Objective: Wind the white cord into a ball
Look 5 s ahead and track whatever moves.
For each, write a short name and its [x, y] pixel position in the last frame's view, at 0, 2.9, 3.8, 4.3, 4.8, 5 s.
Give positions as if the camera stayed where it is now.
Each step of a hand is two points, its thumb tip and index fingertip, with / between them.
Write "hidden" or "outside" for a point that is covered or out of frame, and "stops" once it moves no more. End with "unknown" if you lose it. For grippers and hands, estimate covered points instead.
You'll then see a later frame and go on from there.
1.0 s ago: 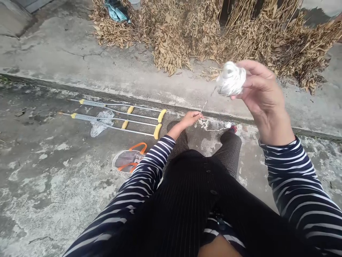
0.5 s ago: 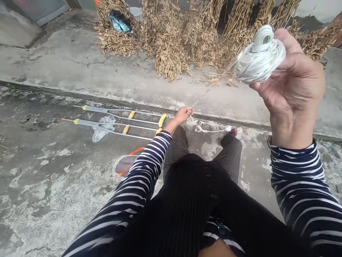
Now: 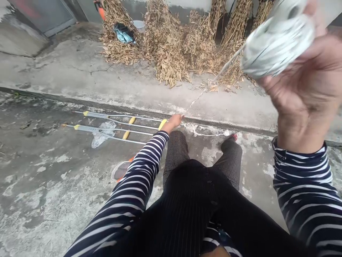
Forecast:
ball of white cord: hidden [251, 15] [220, 78] [231, 55] [245, 37] [214, 82]
left hand: [184, 119]/[186, 118] [192, 118]/[191, 116] [203, 105]/[204, 111] [198, 117]/[199, 121] [194, 130]/[194, 127] [200, 116]/[199, 107]

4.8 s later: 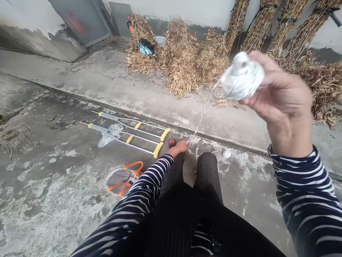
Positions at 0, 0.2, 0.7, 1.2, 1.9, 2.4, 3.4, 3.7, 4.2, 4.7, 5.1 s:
ball of white cord: [242, 78] [212, 111] [210, 131] [215, 142] [222, 140] [226, 131] [234, 124] [237, 133] [227, 128] [230, 133] [219, 129]
left hand: [193, 147]/[194, 143] [200, 136]/[201, 126] [205, 122]/[205, 124] [205, 122]/[203, 125] [205, 133]/[205, 137] [206, 130]/[205, 131] [209, 143]/[208, 145] [206, 146]/[209, 145] [212, 150]/[209, 151] [201, 134]/[196, 141] [209, 139]/[208, 143]
right hand: [249, 86]/[250, 60] [217, 114]/[213, 102] [213, 133]/[210, 122] [219, 145]/[214, 134] [225, 147]/[220, 128] [229, 137]/[224, 125] [237, 129]/[236, 117] [241, 136]/[235, 122] [230, 133]/[230, 120] [233, 139]/[229, 125] [222, 135]/[223, 120]

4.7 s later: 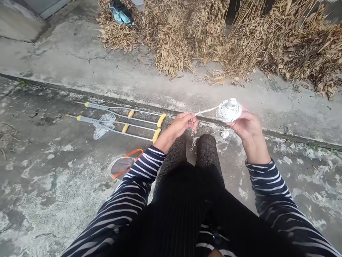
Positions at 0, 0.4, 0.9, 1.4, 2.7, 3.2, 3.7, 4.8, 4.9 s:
ball of white cord: [229, 111] [217, 107] [206, 103] [217, 87] hidden outside [203, 106] [208, 113] [206, 119]
left hand: [198, 115]/[193, 123] [207, 119]/[206, 124] [204, 123]/[199, 130] [197, 121]/[198, 120] [182, 115]/[182, 118] [171, 113]/[171, 112] [203, 114]/[205, 106] [203, 123]/[202, 130] [201, 112]/[200, 119]
right hand: [233, 117]/[228, 101] [221, 113]/[221, 96] [205, 111]/[208, 95] [218, 97]/[219, 76] unknown

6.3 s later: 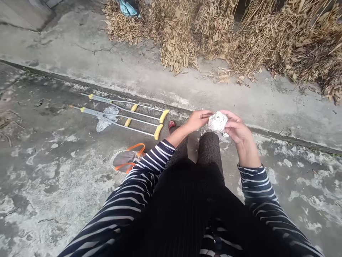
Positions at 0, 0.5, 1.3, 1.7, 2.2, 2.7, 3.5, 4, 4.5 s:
ball of white cord: [217, 122] [246, 102] [230, 94] [222, 89] [227, 97] [261, 87] hidden hidden [246, 68]
left hand: [214, 120]/[216, 115] [203, 121]/[204, 123] [188, 113]/[187, 117] [203, 108]/[205, 98] [206, 109]/[208, 113] [187, 102]/[190, 104] [189, 103]/[190, 105] [176, 106]/[177, 108] [186, 105]/[189, 102]
right hand: [221, 125]/[219, 113] [246, 111]/[249, 92] unknown

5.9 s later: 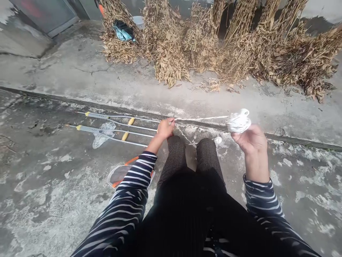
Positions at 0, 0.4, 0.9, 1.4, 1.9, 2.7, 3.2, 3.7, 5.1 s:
ball of white cord: [238, 122] [225, 133] [222, 139] [216, 143] [217, 123] [215, 110] [250, 94] [221, 104] [208, 120]
left hand: [174, 123]/[178, 121] [219, 128]/[221, 123] [211, 125]/[208, 134] [208, 125]/[199, 132] [206, 132]/[203, 139] [212, 120]/[211, 124] [192, 135]/[189, 137] [205, 116]/[207, 109] [207, 103]/[201, 110]
right hand: [242, 126]/[239, 115] [229, 136]/[224, 123] [227, 144]/[221, 125] [221, 147]/[213, 130] [218, 129]/[218, 115] [215, 114]/[218, 103] [247, 99]/[253, 88] [221, 109]/[223, 97] [210, 126]/[207, 114]

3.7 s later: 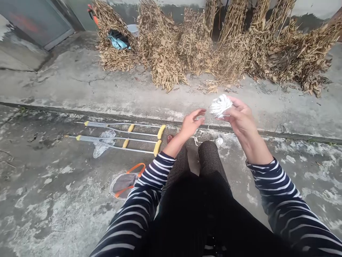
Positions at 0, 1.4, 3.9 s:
ball of white cord: [220, 106] [209, 123] [261, 77]
left hand: [206, 119]/[206, 111] [206, 106]/[201, 113] [193, 120]/[195, 117]
right hand: [221, 112]/[222, 99] [210, 128]/[207, 116] [246, 90]/[247, 74]

